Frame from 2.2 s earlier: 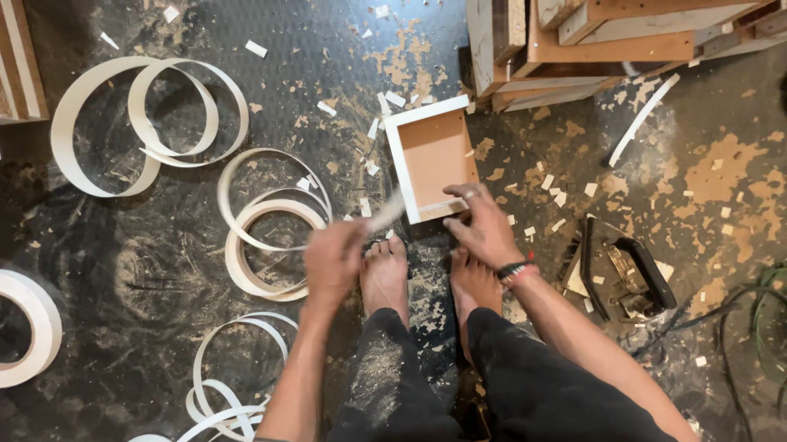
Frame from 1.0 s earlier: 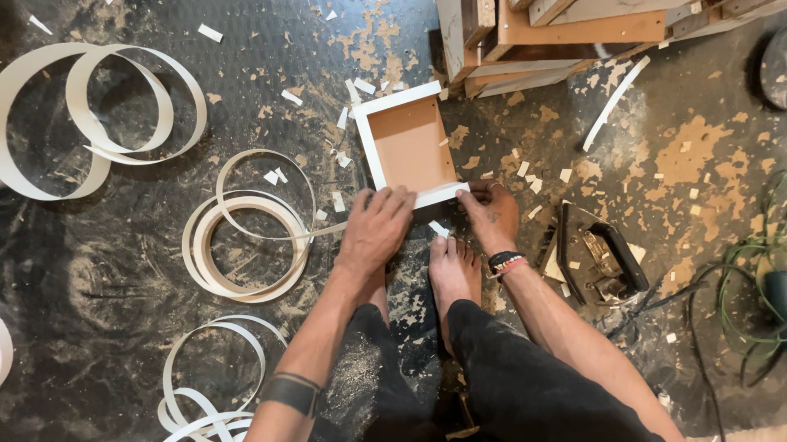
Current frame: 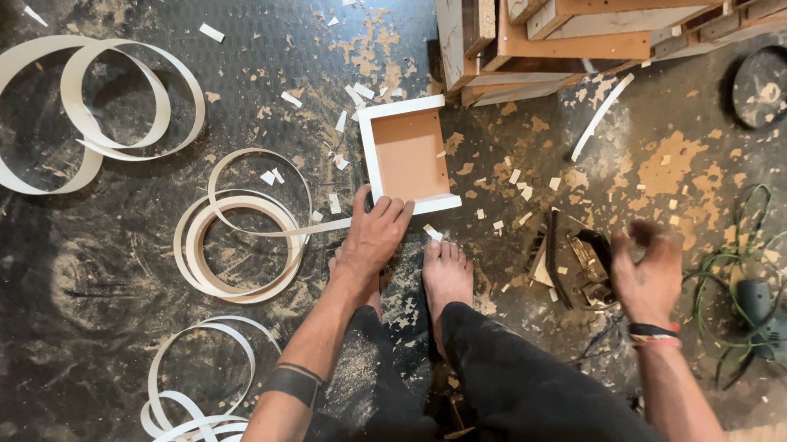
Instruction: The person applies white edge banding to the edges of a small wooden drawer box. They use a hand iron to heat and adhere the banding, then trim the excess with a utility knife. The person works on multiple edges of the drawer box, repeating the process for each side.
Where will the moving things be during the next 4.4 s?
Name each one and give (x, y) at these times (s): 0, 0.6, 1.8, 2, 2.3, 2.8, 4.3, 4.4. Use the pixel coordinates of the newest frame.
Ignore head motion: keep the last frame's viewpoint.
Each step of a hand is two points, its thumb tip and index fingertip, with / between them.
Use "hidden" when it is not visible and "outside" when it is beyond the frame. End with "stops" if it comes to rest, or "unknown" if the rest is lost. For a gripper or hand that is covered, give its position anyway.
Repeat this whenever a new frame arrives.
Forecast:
loose coil of narrow white edge banding: (259, 193) (259, 193) (261, 191) (263, 190) (265, 190) (273, 202) (256, 226) (256, 226)
hand iron with black handle: (585, 264) (526, 227) (399, 215) (398, 214) (396, 215) (395, 214) (574, 251) (588, 265)
left hand: (396, 222)/(407, 200) (398, 221)/(409, 200) (369, 211)/(363, 211) (373, 211)/(365, 207) (373, 211)/(366, 207) (355, 227)/(354, 205) (388, 221)/(396, 206) (389, 219)/(397, 204)
right hand: (614, 234)/(626, 226) (541, 209)/(543, 202) (398, 202)/(416, 189) (397, 200)/(416, 189) (393, 200)/(412, 188) (394, 200)/(411, 188) (573, 232)/(583, 222) (588, 254)/(596, 249)

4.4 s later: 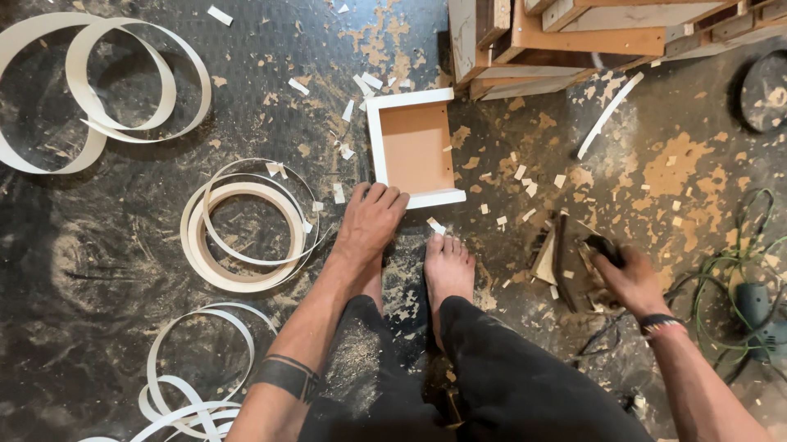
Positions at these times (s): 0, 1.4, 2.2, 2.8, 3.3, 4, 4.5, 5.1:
left hand: (394, 211)/(402, 196) (385, 205)/(368, 182) (385, 204)/(376, 191) (382, 203)/(374, 193) (386, 207)/(373, 193) (382, 199)/(366, 178) (397, 221)/(410, 185) (397, 224)/(405, 187)
right hand: (590, 252)/(598, 247) (438, 145)/(437, 161) (455, 186)/(453, 190) (462, 190)/(468, 190) (460, 193)/(468, 196) (466, 202)/(462, 212) (423, 215)/(422, 179) (420, 223)/(426, 183)

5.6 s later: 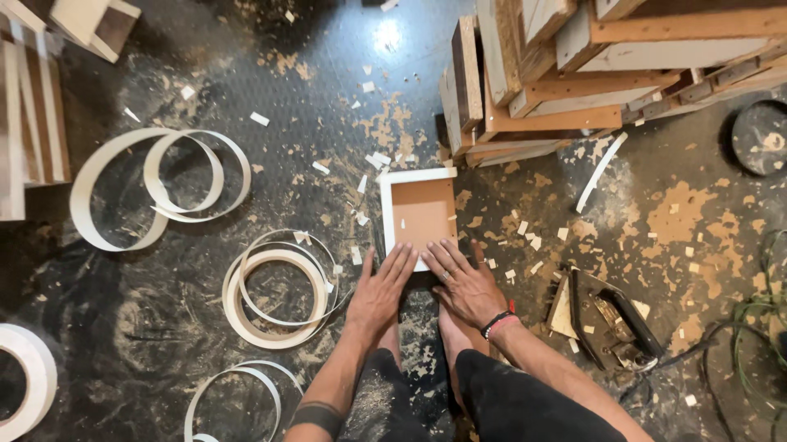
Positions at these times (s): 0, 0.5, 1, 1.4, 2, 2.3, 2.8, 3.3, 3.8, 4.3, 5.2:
small drawer box with white-banded edges: (421, 216) (415, 219) (419, 220) (415, 222) (431, 231) (419, 224) (426, 223) (424, 222) (423, 228) (428, 241) (341, 129)
left hand: (396, 285)/(415, 250) (393, 303)/(402, 262) (390, 310)/(403, 262) (382, 287)/(377, 254) (408, 275)/(385, 223) (401, 249)/(401, 207) (408, 244)/(403, 207) (409, 242)/(404, 208) (413, 258)/(406, 216) (418, 292)/(408, 255) (376, 246)/(356, 217)
right hand: (435, 290)/(425, 253) (436, 293)/(424, 255) (454, 271)/(455, 246) (457, 271)/(457, 256) (476, 237)/(481, 224) (432, 262)/(432, 204) (427, 245)/(442, 204) (434, 245)/(442, 200) (434, 256)/(441, 209) (440, 290)/(435, 247) (435, 255)/(440, 249)

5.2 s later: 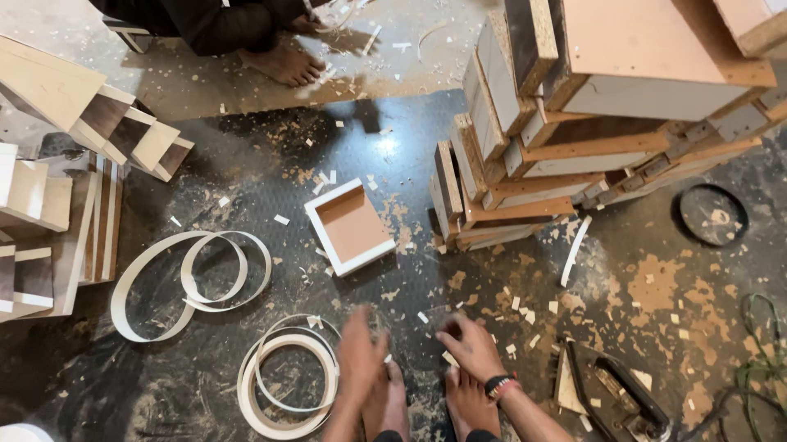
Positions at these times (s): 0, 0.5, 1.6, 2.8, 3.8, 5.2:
dark-bordered wood-grain panel: hidden hidden hidden (342, 300) (469, 383) (445, 337)
left hand: (384, 328)/(365, 302) (379, 396)/(375, 387) (410, 376)/(397, 374) (309, 340)/(287, 321) (452, 342)/(452, 288) (390, 327)/(355, 301)
right hand: (438, 335)/(443, 329) (452, 360)/(455, 362) (411, 323)/(411, 322) (405, 341)/(366, 300) (522, 375)/(554, 303) (498, 311)/(513, 312)

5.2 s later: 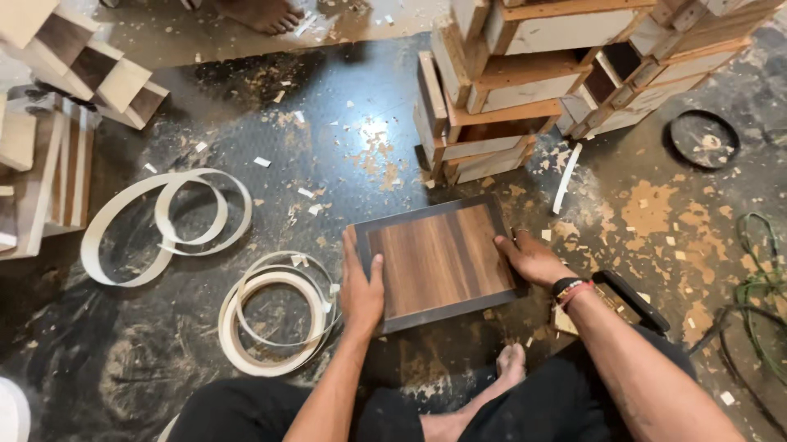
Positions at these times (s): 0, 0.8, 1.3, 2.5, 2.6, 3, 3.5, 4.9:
loose coil of narrow white edge banding: (285, 301) (285, 301) (285, 301) (297, 275) (312, 257) (333, 270) (331, 267) (326, 280)
hand iron with black handle: (615, 302) (615, 302) (615, 302) (615, 302) (615, 302) (615, 302) (615, 302) (584, 236)
dark-bordered wood-grain panel: (437, 262) (438, 244) (423, 263) (452, 263) stops
small drawer box with raw chipboard edges: hidden hidden hidden (440, 245) (442, 246) (420, 233) (410, 219) (411, 221)
left hand: (378, 257)/(340, 233) (365, 258)/(334, 237) (361, 255)/(341, 239) (305, 261)/(302, 257) (325, 251)/(324, 246) (438, 284)/(444, 276) (432, 283)/(433, 262) (432, 277)/(433, 263)
right hand: (493, 233)/(509, 240) outside unknown

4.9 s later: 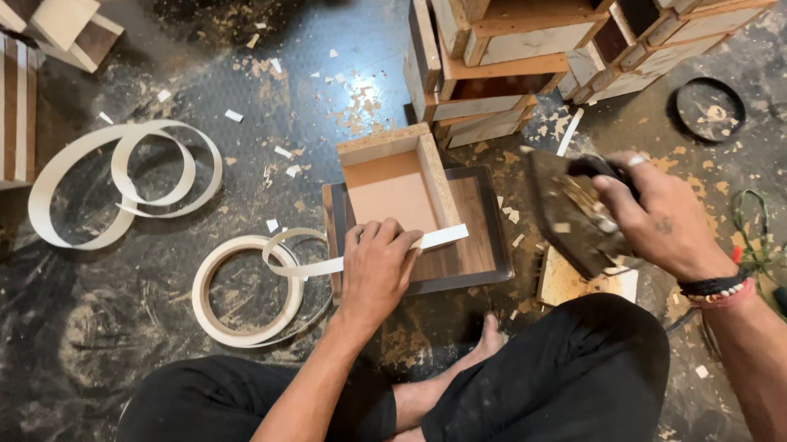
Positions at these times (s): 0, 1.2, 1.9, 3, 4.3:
loose coil of narrow white edge banding: (299, 252) (271, 268) (260, 280) (275, 272) (274, 265)
hand iron with black handle: (584, 211) (381, 259) (372, 264) (499, 238) (588, 278)
small drawer box with raw chipboard edges: (396, 188) (375, 174) (375, 174) (390, 196) (390, 193)
left hand: (417, 250)/(418, 235) (357, 255)/(357, 249) (355, 245)/(346, 220) (377, 266)/(370, 250) (389, 264)/(387, 237)
right hand: (603, 188)/(604, 173) (384, 217)/(403, 194) (378, 215)/(401, 198) (511, 220)/(521, 199) (423, 255)/(420, 235)

